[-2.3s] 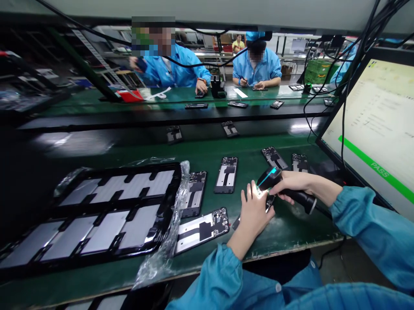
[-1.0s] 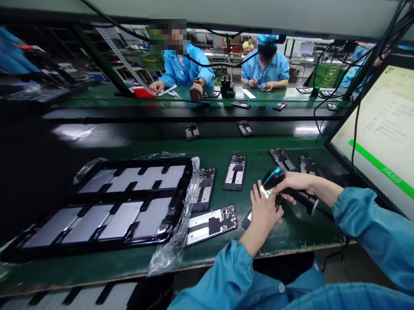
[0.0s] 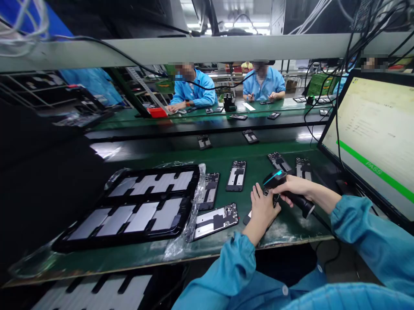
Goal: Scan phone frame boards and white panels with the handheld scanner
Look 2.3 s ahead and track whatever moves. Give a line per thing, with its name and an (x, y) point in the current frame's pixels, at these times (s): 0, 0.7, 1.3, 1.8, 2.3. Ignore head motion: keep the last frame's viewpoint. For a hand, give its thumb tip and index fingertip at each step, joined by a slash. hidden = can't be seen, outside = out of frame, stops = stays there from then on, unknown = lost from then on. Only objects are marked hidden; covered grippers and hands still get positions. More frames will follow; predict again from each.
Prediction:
phone frame board: (257, 212) (267, 213) (262, 210) stops
white rectangular panel: (140, 217) (140, 217) (144, 211) (249, 166) (250, 169)
left hand: (276, 204)/(270, 188) (267, 183)/(271, 178) (155, 206)/(153, 205) (248, 164)/(249, 158) (247, 167)/(248, 161)

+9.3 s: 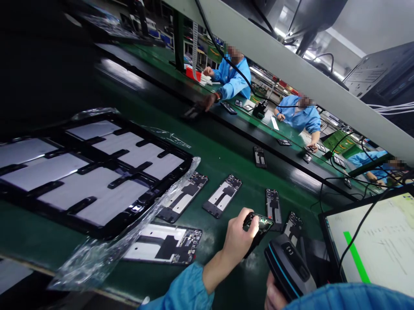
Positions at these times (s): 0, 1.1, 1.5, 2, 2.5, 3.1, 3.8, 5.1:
black handheld barcode scanner: hidden hidden hidden (288, 238) (285, 236) (287, 238) (289, 242) (281, 244)
phone frame board: (257, 231) (259, 233) (261, 234) (242, 248) (238, 246) (238, 245) (239, 244) (243, 247)
left hand: (254, 216)/(254, 219) (256, 217)/(256, 219) (257, 218)/(256, 218) (259, 216)/(256, 221) (256, 219)/(253, 223) (256, 220)/(253, 223) (257, 222)/(253, 224) (251, 257)/(257, 230)

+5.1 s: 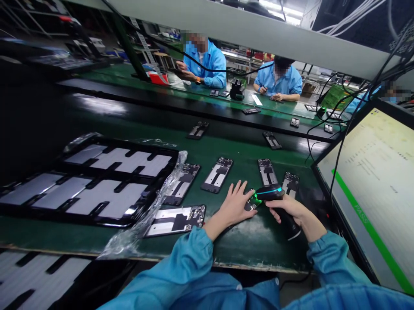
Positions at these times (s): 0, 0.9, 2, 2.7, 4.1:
black handheld barcode scanner: (270, 193) (274, 197) (279, 200) (285, 141) (271, 195)
phone frame board: (272, 139) (272, 139) (272, 139) (282, 136) (291, 188)
right hand: (265, 204)/(266, 206) (268, 208)/(269, 209) (274, 209)/(274, 211) (281, 144)/(288, 141) (274, 207)/(273, 207)

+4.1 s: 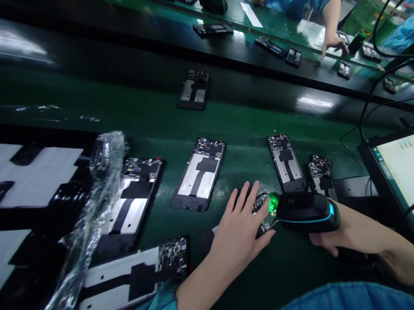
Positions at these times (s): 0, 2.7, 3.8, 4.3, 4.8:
black handheld barcode scanner: (307, 213) (309, 232) (300, 220) (316, 216) (288, 222)
phone frame board: (249, 221) (250, 231) (249, 243) (255, 246) (245, 253)
right hand: (321, 244)/(318, 242) (303, 260)/(305, 246) (308, 258)/(319, 261) (307, 253)/(311, 250) (292, 263)/(303, 263)

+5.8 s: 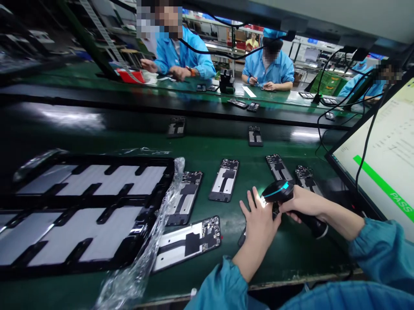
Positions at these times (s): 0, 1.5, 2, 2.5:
black handheld barcode scanner: (278, 191) hidden (279, 196) (278, 204)
phone frame board: (257, 224) (271, 220) stops
white rectangular panel: (27, 237) (27, 237) (154, 205) (239, 184)
left hand: (278, 213)/(271, 197) (162, 184)/(167, 175) unknown

